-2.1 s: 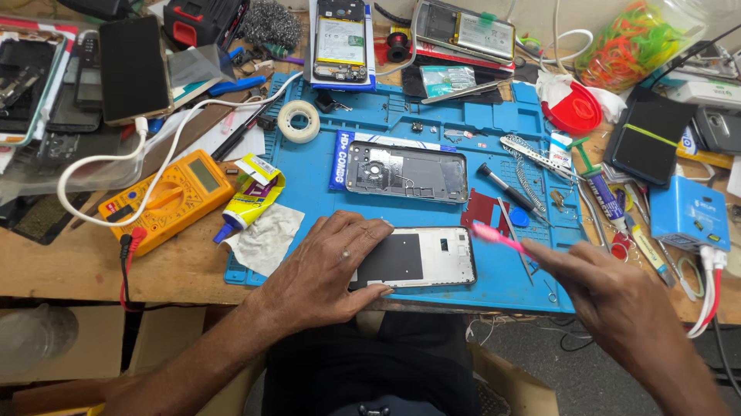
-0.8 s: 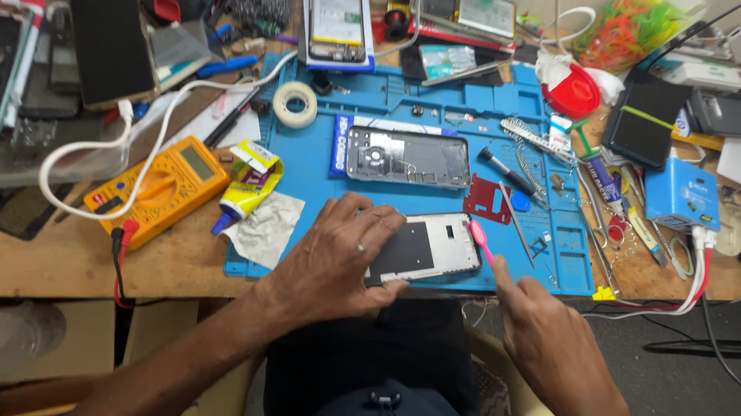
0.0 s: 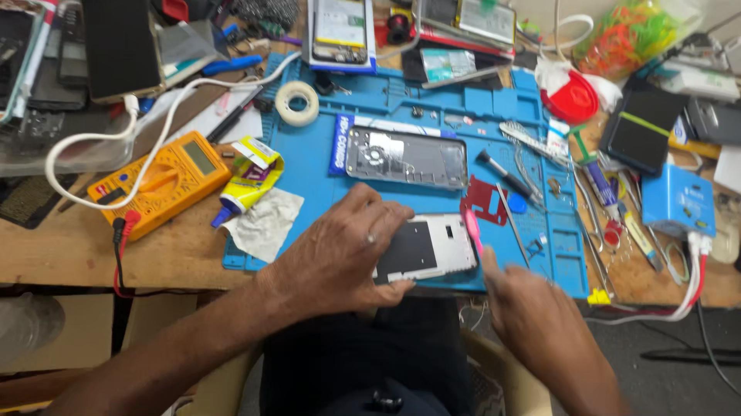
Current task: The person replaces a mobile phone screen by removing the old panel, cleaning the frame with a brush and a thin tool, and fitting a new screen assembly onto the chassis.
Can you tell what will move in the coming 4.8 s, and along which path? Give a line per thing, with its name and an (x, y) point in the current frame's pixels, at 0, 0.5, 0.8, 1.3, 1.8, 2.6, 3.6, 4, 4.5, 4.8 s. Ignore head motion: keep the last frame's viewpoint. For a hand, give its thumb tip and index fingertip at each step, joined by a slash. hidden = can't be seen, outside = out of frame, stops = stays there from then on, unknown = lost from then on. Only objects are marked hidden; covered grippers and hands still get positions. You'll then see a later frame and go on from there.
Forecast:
pink toothbrush: (478, 244) (482, 245) (486, 244) (478, 300) (471, 302) (499, 293) (490, 287) (543, 243) (489, 237) (427, 219)
left hand: (401, 288)/(405, 213) (401, 294)/(407, 221) (399, 290)/(405, 218) (396, 280)/(402, 214) (390, 285)/(399, 222) (387, 282)/(392, 218) (392, 288)/(395, 217) (378, 285)/(400, 224) (399, 284)/(419, 257) (403, 283)/(420, 257)
right hand: (496, 302)/(485, 258) (501, 293)/(490, 261) (498, 278)/(491, 248) (497, 343)/(481, 291) (484, 346)/(476, 294) (510, 336)/(508, 296) (517, 319)/(513, 287) (552, 263)/(550, 239) (509, 257)/(494, 229) (451, 239)/(431, 213)

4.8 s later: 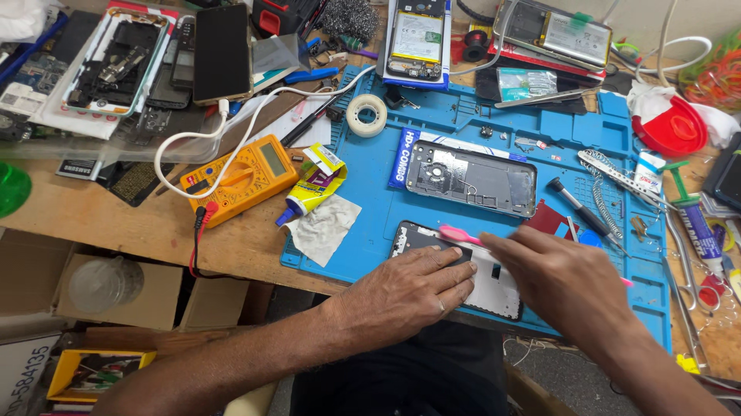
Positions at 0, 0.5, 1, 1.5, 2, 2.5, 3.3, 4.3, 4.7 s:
pink toothbrush: (479, 242) (531, 258) (507, 249) (546, 240) (533, 263) (461, 236) (440, 229) (476, 243) (510, 255)
left hand: (447, 303)/(468, 279) (448, 300)/(465, 276) (447, 296)/(464, 273) (445, 296)/(464, 272) (400, 288)/(403, 206) (401, 288)/(401, 212) (404, 285)/(400, 203) stops
right hand: (503, 265)/(485, 236) (560, 286)/(545, 254) (533, 274)/(516, 242) (559, 261)/(551, 239) (551, 285)/(543, 261) (494, 257)/(474, 237) (472, 245)/(458, 223) (513, 265)/(489, 235) (532, 278)/(522, 249)

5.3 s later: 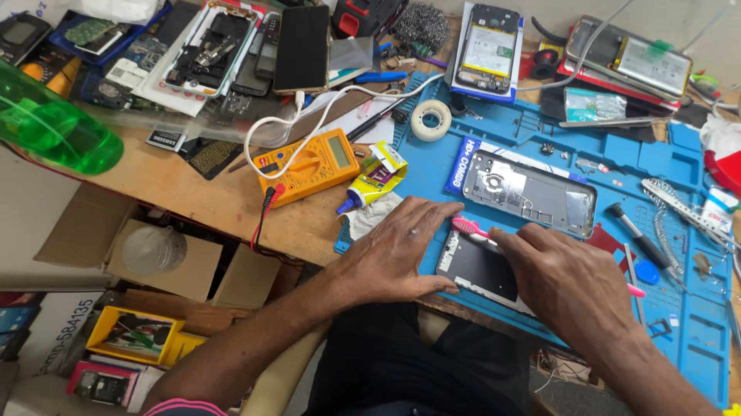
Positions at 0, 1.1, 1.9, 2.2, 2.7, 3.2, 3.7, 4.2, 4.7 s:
pink toothbrush: (489, 237) outside stops
white and black phone chassis: (500, 270) (531, 289) (527, 292) (527, 292) (526, 283) (528, 276) (528, 277) stops
thin metal tool: (634, 283) hidden (534, 299) (526, 296) (524, 288) (523, 298) (532, 306) (615, 293) (580, 276)
left hand: (449, 289)/(458, 204) (476, 313)/(482, 229) (472, 336)/(470, 245) (471, 337)/(470, 244) (474, 334)/(469, 238) (479, 322)/(468, 233) (479, 323)/(468, 235) (477, 328)/(478, 253) (478, 329)/(475, 252)
right hand: (514, 260)/(494, 230) (649, 307)/(658, 278) (498, 289)/(521, 294) (493, 287)/(515, 292) (495, 282)/(509, 291) (493, 281)/(501, 291) (507, 279)/(511, 284) (568, 270)/(574, 278) (550, 270)/(557, 278)

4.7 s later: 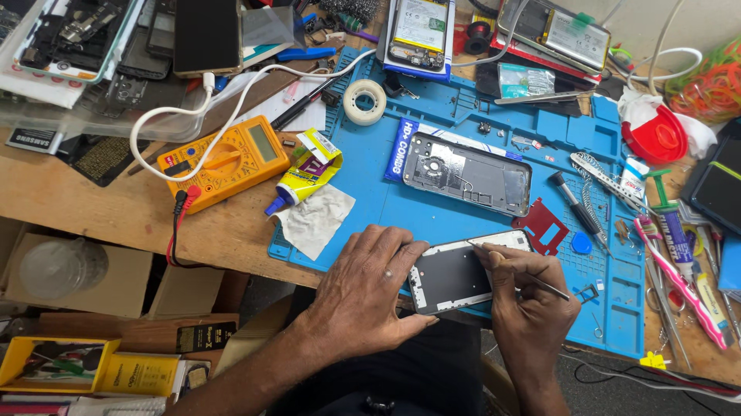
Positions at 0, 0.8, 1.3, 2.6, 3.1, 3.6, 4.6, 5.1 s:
thin metal tool: (521, 272) (518, 269) (519, 265) (525, 230) (536, 228) (535, 230) (555, 225) (550, 227)
right hand: (494, 258)/(502, 265) (491, 254)/(498, 261) (491, 248)/(500, 257) (496, 227)/(506, 224) (508, 228)/(510, 225) (519, 223)/(524, 225) (531, 217)/(538, 223) (517, 221)/(521, 223)

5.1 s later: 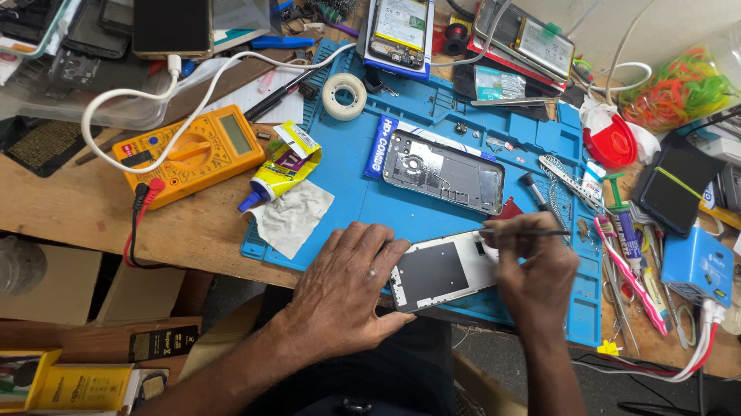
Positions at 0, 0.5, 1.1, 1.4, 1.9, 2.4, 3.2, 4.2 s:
thin metal tool: (527, 233) (458, 252) (455, 248) (449, 245) (454, 251) (454, 253) (508, 259) (540, 300)
left hand: (406, 326)/(401, 246) (405, 321)/(399, 218) (411, 326)/(388, 208) (408, 326)/(387, 207) (406, 326)/(389, 209) (404, 327)/(391, 213) (398, 319)/(396, 222) (367, 203)/(359, 207)
right hand: (496, 227)/(500, 229) (426, 245)/(432, 250) (422, 245)/(430, 249) (417, 246)/(429, 251) (420, 253)/(430, 257) (421, 256)/(434, 260) (474, 254)/(484, 255) (512, 283)/(506, 274)

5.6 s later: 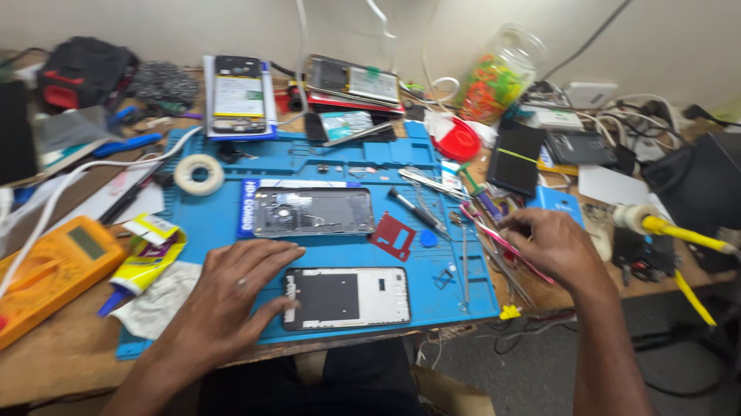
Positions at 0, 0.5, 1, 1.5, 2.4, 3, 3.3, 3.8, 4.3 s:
pink toothbrush: (505, 244) (430, 240) (338, 235) (346, 178) outside outside (87, 174) outside outside
white and black phone chassis: (346, 297) outside outside outside hidden hidden hidden hidden hidden
left hand: (292, 311)/(298, 251) (330, 299)/(320, 255) outside unknown
right hand: (507, 236)/(507, 225) (429, 241)/(420, 211) (353, 251)/(337, 204) (359, 208)/(344, 165) outside outside (83, 154)/(59, 75) outside outside

